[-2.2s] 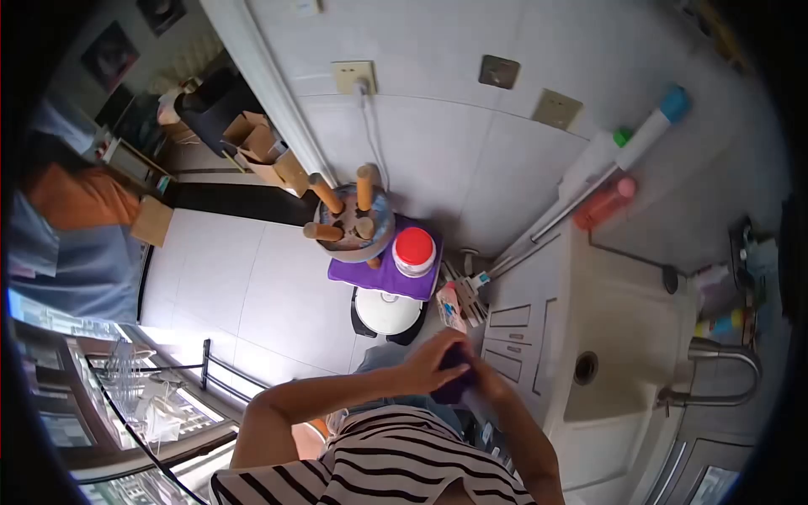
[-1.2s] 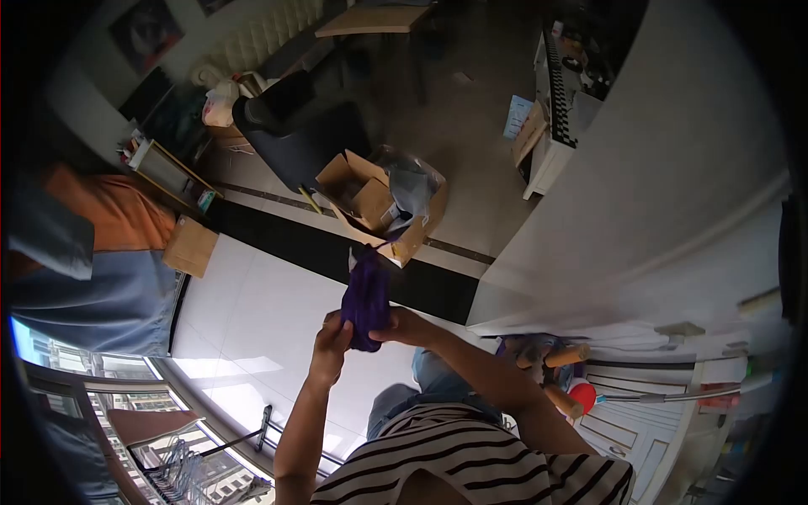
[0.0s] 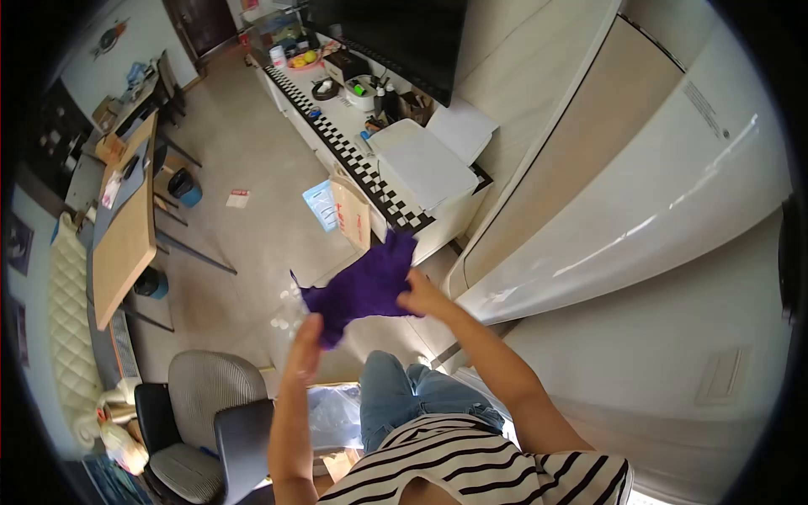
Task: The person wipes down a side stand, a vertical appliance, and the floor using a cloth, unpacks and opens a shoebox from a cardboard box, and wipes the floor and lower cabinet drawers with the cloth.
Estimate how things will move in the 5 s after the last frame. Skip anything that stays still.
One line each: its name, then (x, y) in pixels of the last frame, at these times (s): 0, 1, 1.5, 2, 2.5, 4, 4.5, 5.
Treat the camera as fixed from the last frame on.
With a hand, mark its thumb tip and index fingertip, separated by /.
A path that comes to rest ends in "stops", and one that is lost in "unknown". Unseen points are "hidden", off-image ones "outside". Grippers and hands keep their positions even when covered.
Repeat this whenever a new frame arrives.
purple cloth: (362, 285) (418, 295) (426, 293) (449, 249) (429, 271) (479, 199) (470, 216) (444, 224)
left hand: (313, 315)/(331, 305) (383, 231)/(400, 219) (380, 222)/(390, 221) (378, 223)/(389, 220) (376, 224)/(386, 219) (386, 221)/(394, 222) (381, 222)/(389, 220) (374, 225)/(383, 215)
right hand: (396, 300)/(387, 275) (415, 280)/(423, 276) (418, 283)/(428, 281) (474, 246)/(480, 245) (426, 264)/(430, 257) (484, 193)/(490, 193) (476, 211)/(483, 212) (440, 225)/(445, 224)

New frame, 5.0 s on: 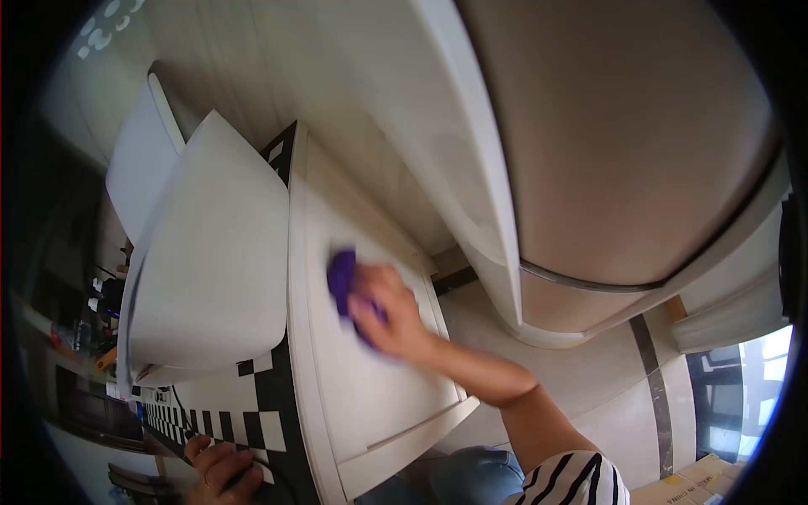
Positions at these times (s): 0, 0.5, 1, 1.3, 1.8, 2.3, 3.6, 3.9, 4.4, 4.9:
purple cloth: (350, 293) (438, 306) (469, 389) (429, 285) (430, 337) (431, 319) (390, 264) (403, 395) (427, 394) (401, 396)
left hand: outside/(244, 478) (264, 502)/(243, 472) (251, 494)/(233, 466) (232, 478)/(216, 458) (248, 495)/(236, 472) (246, 484)/(241, 473) (233, 469)/(242, 469) (253, 484)/(240, 471) (242, 473)/(235, 463) (230, 475)/(228, 467)
right hand: (348, 309)/(352, 291) (427, 286)/(430, 279) (456, 380)/(455, 373) (419, 255)/(420, 248) (424, 326)/(424, 319) (422, 290)/(425, 285) (375, 240)/(378, 230) (407, 428)/(400, 423) (423, 412)/(421, 388) (398, 431)/(393, 418)

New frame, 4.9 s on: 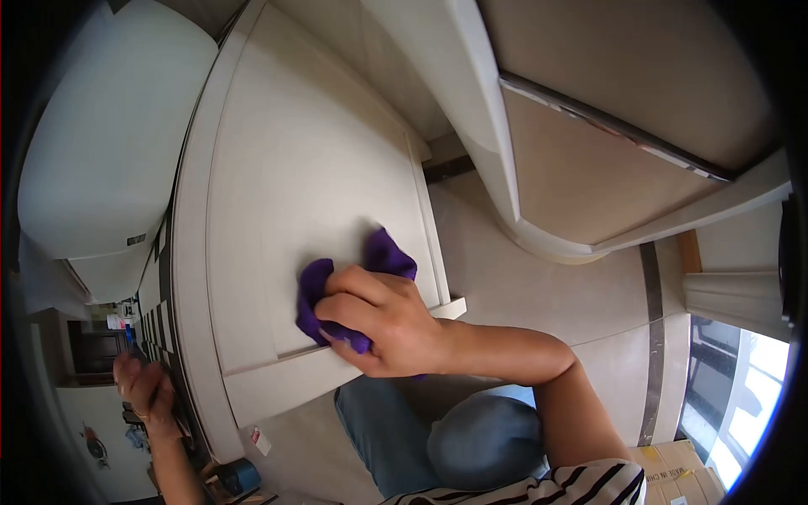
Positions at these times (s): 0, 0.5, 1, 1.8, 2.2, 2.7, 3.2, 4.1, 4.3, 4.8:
purple cloth: (343, 290) (347, 271) (457, 307) (443, 321) (396, 328) (485, 331) (442, 270) (507, 320) (480, 234) (555, 281)
left hand: (169, 388)/(162, 379) (155, 376)/(149, 371) (152, 362)/(140, 358) (167, 374)/(161, 373) (166, 370)/(160, 367) (191, 406)/(168, 372) (176, 391)/(164, 373) (184, 414)/(174, 386) (167, 394)/(162, 383) (166, 385)/(152, 367)
right hand: (339, 338)/(327, 320) (308, 317)/(291, 287) (444, 297)/(442, 281) (439, 331)/(439, 307) (387, 383)/(383, 361) (483, 334)/(481, 309) (432, 291)/(432, 268) (507, 344)/(494, 340) (468, 250)/(457, 238) (552, 297)/(540, 289)

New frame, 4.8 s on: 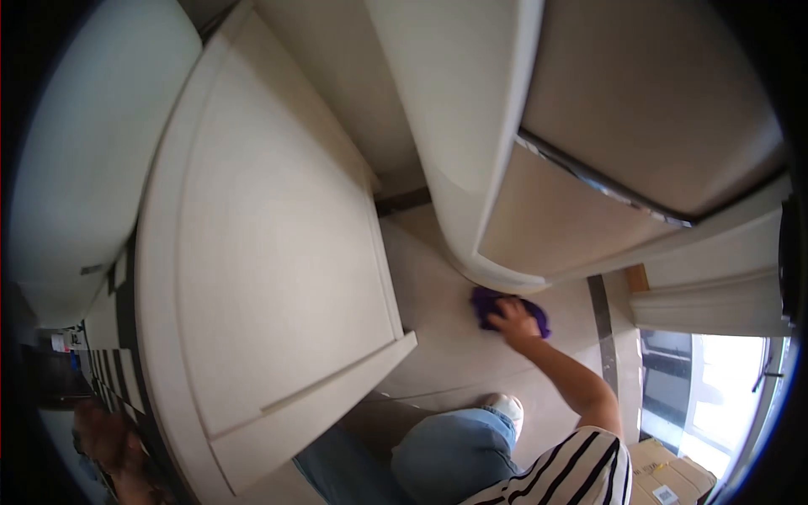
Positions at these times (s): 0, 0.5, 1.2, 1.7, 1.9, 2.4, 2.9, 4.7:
purple cloth: (505, 311) (494, 334) (406, 222) (410, 251) (404, 208) (441, 307) (463, 299) (616, 329)
left hand: (125, 431)/(108, 411) (111, 422)/(101, 409) (118, 440)/(105, 425) (150, 447)/(136, 434) (151, 461)/(129, 439) (117, 435)/(102, 419) (108, 418)/(106, 409) (467, 363)/(472, 339)
right hand: (503, 326)/(490, 319) (480, 349)/(470, 327) (396, 218)/(395, 194) (393, 249)/(395, 242) (389, 204)/(393, 197) (432, 330)/(419, 328) (464, 318)/(451, 312) (610, 349)/(608, 340)

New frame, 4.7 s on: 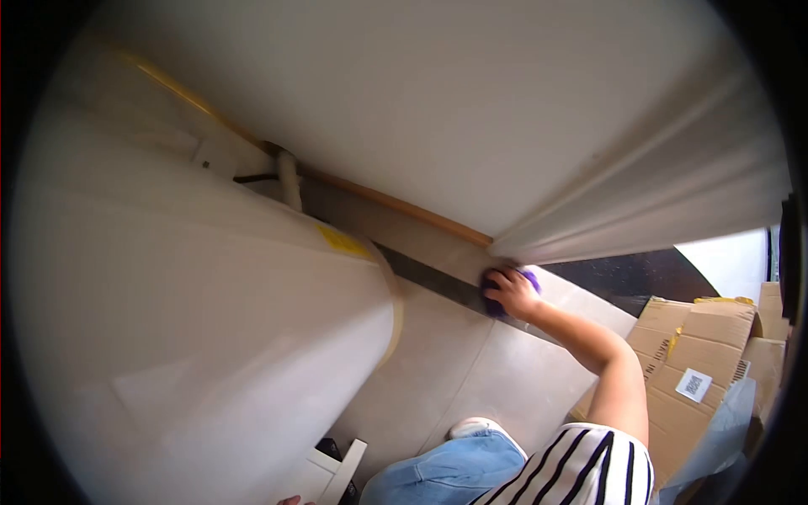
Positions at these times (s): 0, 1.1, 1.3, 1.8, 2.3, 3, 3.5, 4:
purple cloth: (505, 289) (459, 299) (371, 227) (430, 279) (462, 283) (398, 245) (446, 351) (569, 428)
left hand: outside (434, 382)/(421, 355) (420, 371)/(420, 341) (416, 380)/(420, 338) (414, 385)/(407, 363) (413, 378)/(411, 357) (402, 479)/(397, 473) unknown
right hand: (516, 311)/(505, 307) (449, 303)/(441, 281) (376, 236)/(369, 219) (426, 290)/(415, 283) (459, 288)/(448, 260) (403, 255)/(394, 241) (455, 356)/(437, 352) (567, 433)/(560, 421)

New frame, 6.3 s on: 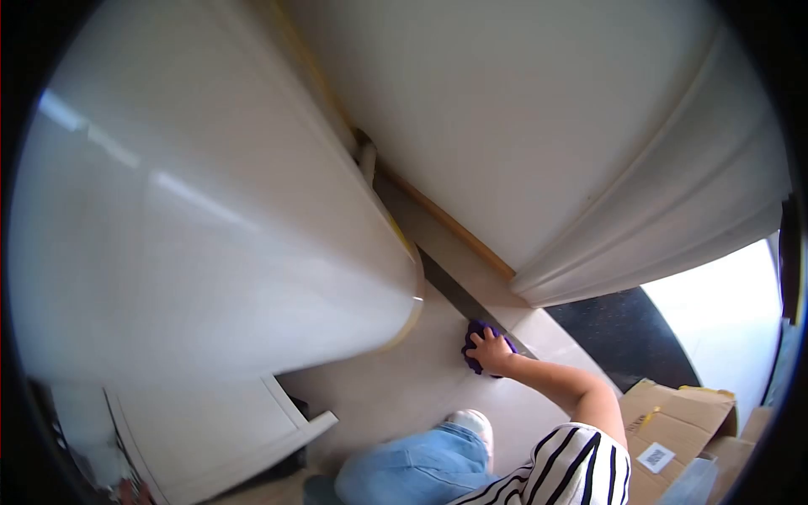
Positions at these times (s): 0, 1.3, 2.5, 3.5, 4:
purple cloth: (484, 346) (393, 419) (337, 366) (421, 316) (367, 239)
left hand: outside/(135, 481) (270, 472)/(265, 453) (363, 441)/(366, 434) (371, 436)/(375, 433) (370, 434)/(372, 430)
right hand: (479, 360)/(466, 351) (398, 420)/(385, 409) (336, 380)/(334, 368) (414, 325)/(433, 297) (363, 276)/(372, 242)

